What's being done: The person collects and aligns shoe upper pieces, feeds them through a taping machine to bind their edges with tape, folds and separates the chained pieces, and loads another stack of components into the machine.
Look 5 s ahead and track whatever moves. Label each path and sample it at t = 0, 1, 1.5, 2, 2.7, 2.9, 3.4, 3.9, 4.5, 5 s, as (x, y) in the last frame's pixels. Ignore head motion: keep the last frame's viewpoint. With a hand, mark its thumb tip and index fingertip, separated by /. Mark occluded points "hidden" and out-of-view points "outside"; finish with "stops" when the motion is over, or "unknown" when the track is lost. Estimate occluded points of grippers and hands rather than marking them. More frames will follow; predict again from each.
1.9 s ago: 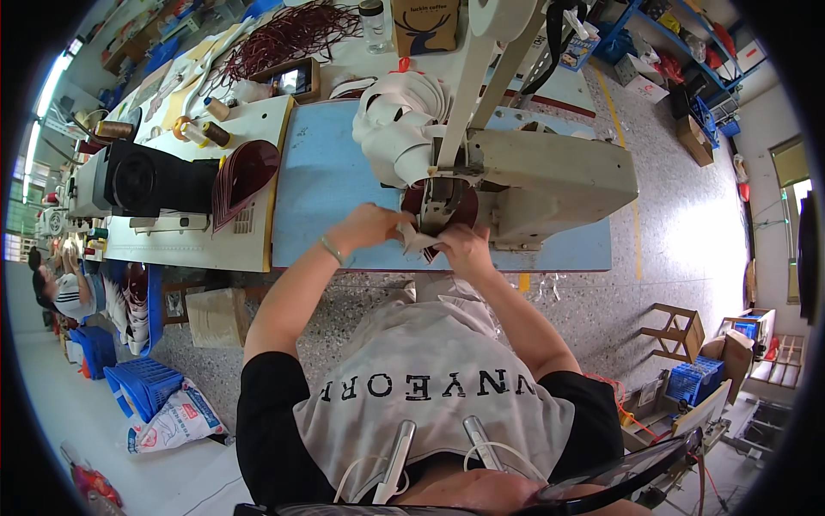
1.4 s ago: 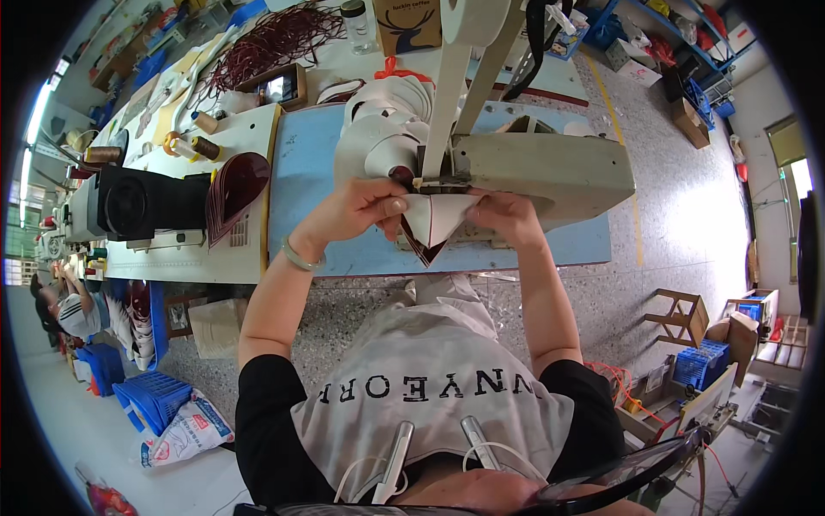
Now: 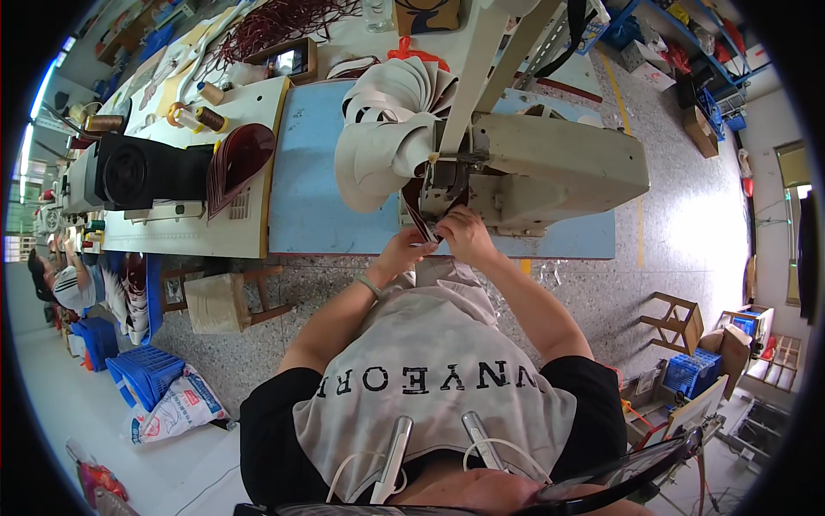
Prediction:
chain of taped white and burgundy shoe uppers: (391, 129) (391, 129) (404, 91) (395, 120) stops
white and burgundy shoe upper piece: (431, 226) (439, 206) (443, 172) hidden hidden hidden hidden hidden hidden hidden
white and burgundy shoe upper piece: hidden hidden (446, 218) (441, 217) (431, 229) (435, 220) (446, 193) hidden hidden hidden
white and burgundy shoe upper piece: hidden hidden hidden hidden hidden hidden (457, 214) (457, 214) (443, 226) (466, 191)
left hand: (437, 246)/(431, 239) (406, 207)/(408, 201) (416, 147)/(408, 162) (419, 251)/(427, 234) (408, 233)/(412, 218) (408, 217)/(413, 210) (416, 181)/(414, 192) (388, 162)/(383, 157) (412, 231)/(408, 224) (415, 178)/(403, 192)
right hand: (441, 234)/(444, 231) (461, 209)/(467, 193) (484, 157)/(494, 136) (448, 246)/(444, 235) (445, 228)/(449, 224) (460, 212)/(462, 209) (476, 190)/(481, 156) (507, 164)/(507, 153) (463, 221)/(462, 210) (477, 188)/(476, 162)

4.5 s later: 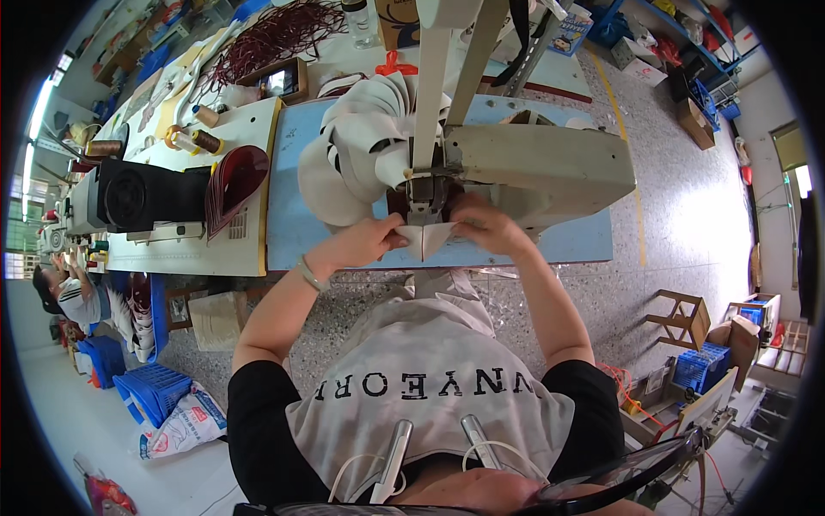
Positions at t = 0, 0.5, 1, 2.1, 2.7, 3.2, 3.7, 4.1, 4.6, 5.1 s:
chain of taped white and burgundy shoe uppers: (361, 142) (361, 142) (361, 142) (337, 138) (274, 341) (292, 398) (297, 403) (235, 429) (249, 407) (252, 395)
white and burgundy shoe upper piece: (425, 237) (428, 203) hidden hidden hidden hidden hidden hidden hidden hidden
left hand: (404, 244)/(400, 237) (400, 192)/(389, 206) (382, 158)/(382, 147) (285, 73)/(278, 67) (154, 398)/(145, 396) (276, 435)/(279, 428) (287, 445)/(286, 441) (270, 433)/(266, 430) (272, 424)/(264, 416) (289, 418)/(287, 405)
right hand: (454, 232)/(452, 220) (463, 198)/(461, 173) (488, 139)/(483, 131) (480, 250)/(474, 245) (416, 316)/(411, 303) (324, 325)/(311, 323) (333, 341)/(326, 336) (288, 408)/(275, 401) (282, 409)/(279, 390) (291, 426)/(277, 417)

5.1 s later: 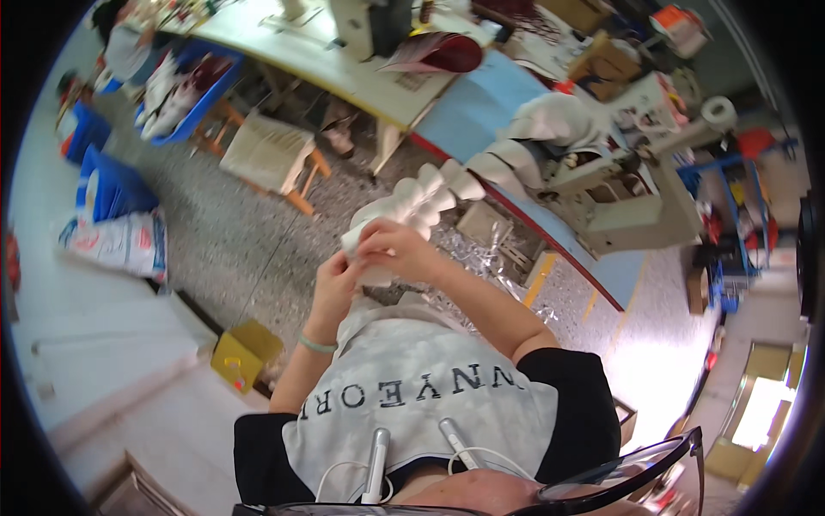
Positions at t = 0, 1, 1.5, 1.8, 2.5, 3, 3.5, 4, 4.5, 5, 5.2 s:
chain of taped white and burgundy shoe uppers: (451, 183) (455, 176) (455, 181) (419, 220) (419, 166) (442, 154) (454, 131) (452, 127) (423, 120) (227, 104) (146, 141)
left hand: (364, 262)/(368, 248) (347, 243)/(356, 233) (339, 233)/(348, 222) (320, 178)/(332, 170) (259, 120)/(275, 110) (247, 95)/(268, 75) (253, 91)/(251, 78) (242, 85)/(255, 72) (235, 90)/(247, 78) (80, 198)/(93, 169) (65, 188)/(73, 171)
right hand: (369, 269)/(360, 249) (355, 234)/(348, 222) unknown

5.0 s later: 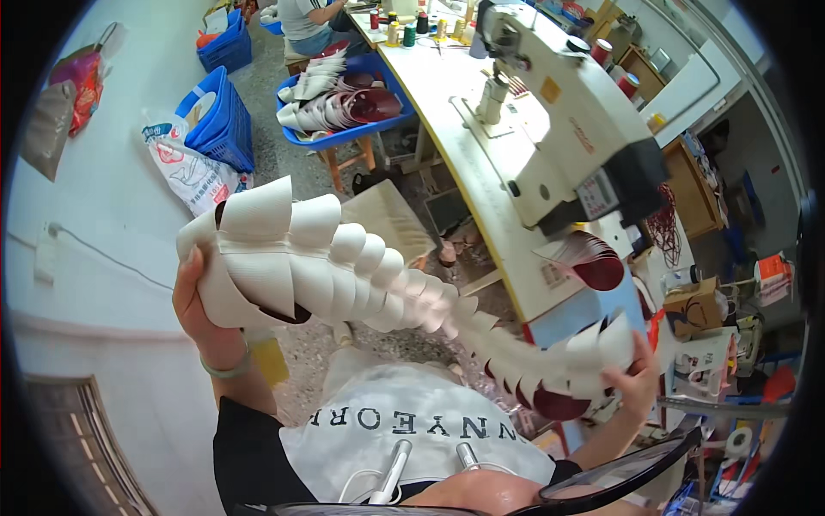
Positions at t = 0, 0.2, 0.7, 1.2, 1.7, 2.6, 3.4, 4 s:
chain of taped white and burgundy shoe uppers: (432, 307) (307, 255) (262, 138) (318, 16) (322, 51) (342, 67) stops
nested stack of white and burgundy shoe uppers: hidden hidden hidden hidden hidden hidden (367, 125) (384, 123)
left hand: (185, 251)/(214, 219) (164, 177)/(184, 160) (243, 37)/(252, 35) (294, 16)/(299, 15) (334, 52)/(343, 54) (353, 103)/(362, 118) (348, 95)/(353, 105) (353, 90)/(364, 97)
right hand: (608, 370)/(628, 327) (581, 297)/(614, 256) (390, 91)/(425, 63) outside (336, 48)/(364, 38) (331, 233)/(347, 264) (359, 117)/(377, 127) (396, 114)/(390, 126)

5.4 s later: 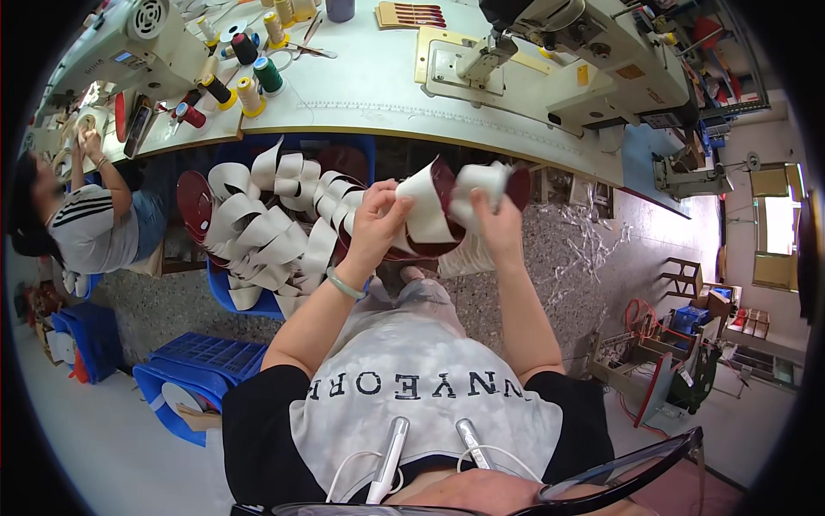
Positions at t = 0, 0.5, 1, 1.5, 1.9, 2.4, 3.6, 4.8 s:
chain of taped white and burgundy shoe uppers: (322, 206) (305, 199) (297, 196) (298, 200) (307, 195) (298, 198) (326, 215) (343, 219)
nested stack of white and burgundy shoe uppers: (490, 191) (459, 188) (436, 187) (420, 183) (437, 185) (427, 186) (451, 186) (452, 196)
left hand: (405, 200)/(410, 206) (392, 210)/(390, 206) (377, 199)/(372, 194) (378, 194)/(383, 195) (378, 199)/(373, 194) (361, 196)/(362, 188) (378, 205)/(369, 203) (383, 220)/(372, 210)
right hand: (469, 193)/(478, 191) (457, 187)/(462, 182) (406, 213)/(422, 197) (389, 205)/(402, 192) (425, 187)/(435, 179) (400, 205)/(418, 186) (430, 186)/(441, 184) (427, 228)/(443, 201)

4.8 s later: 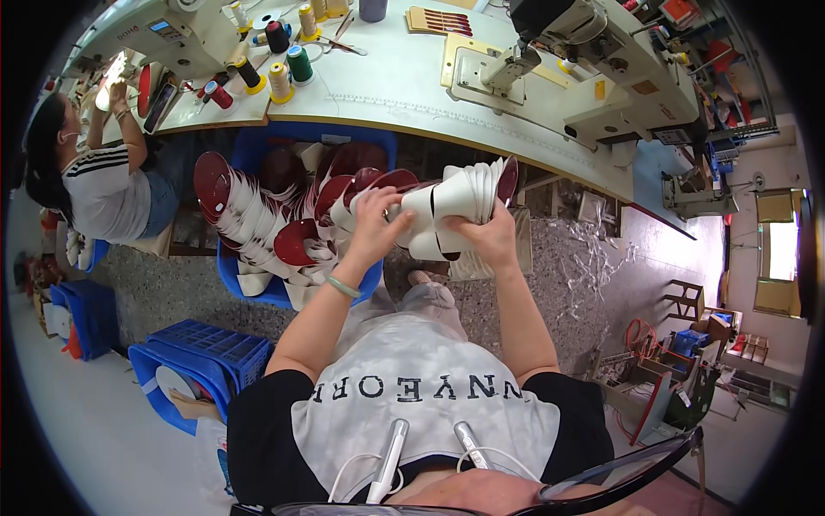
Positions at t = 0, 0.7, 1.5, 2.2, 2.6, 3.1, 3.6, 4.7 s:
chain of taped white and burgundy shoe uppers: (367, 206) (364, 216) (356, 220) (364, 224) (342, 230) (454, 234) (544, 305) (550, 287)
nested stack of white and burgundy shoe uppers: (474, 193) (471, 201) (458, 194) (451, 77) (418, 69) stops
small bunch of white and burgundy shoe uppers: hidden hidden hidden hidden hidden (489, 187) (591, 265) (611, 279)
left hand: (407, 211)/(397, 200) (399, 214)/(389, 198) (408, 228)/(402, 214) (326, 255)/(332, 250) (307, 253)/(313, 247) (447, 244)/(435, 219) (557, 277)/(559, 269) (546, 256)/(544, 258)
right hand: (450, 220)/(467, 197) (445, 220)/(467, 200) (433, 223)/(456, 196) (416, 91)/(437, 68) (391, 91)/(398, 49) (484, 249)/(484, 217) (572, 279)/(584, 263) (622, 266)/(615, 263)

